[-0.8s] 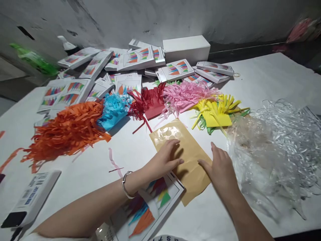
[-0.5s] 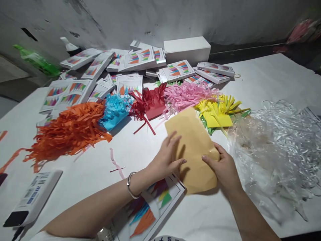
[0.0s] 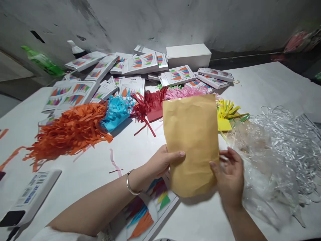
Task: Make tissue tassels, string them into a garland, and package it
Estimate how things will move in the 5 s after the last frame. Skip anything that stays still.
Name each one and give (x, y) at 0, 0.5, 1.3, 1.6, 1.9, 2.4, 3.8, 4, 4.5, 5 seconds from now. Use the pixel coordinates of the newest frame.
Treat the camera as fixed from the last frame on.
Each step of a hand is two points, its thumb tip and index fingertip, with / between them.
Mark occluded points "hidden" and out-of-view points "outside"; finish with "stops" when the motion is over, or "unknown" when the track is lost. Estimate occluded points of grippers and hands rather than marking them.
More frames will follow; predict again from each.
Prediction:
tan sticker backing sheet: (192, 145) (193, 149) (198, 149) (199, 150) (199, 149) (200, 152) hidden hidden hidden hidden
left hand: (187, 154)/(191, 145) (189, 163)/(195, 154) (194, 161)/(199, 160) (195, 159)/(199, 158) stops
right hand: (214, 162)/(227, 150) (201, 162)/(197, 159) (205, 165)/(201, 169) (205, 165)/(201, 168) (204, 164)/(201, 159) (205, 165)/(201, 169) unknown

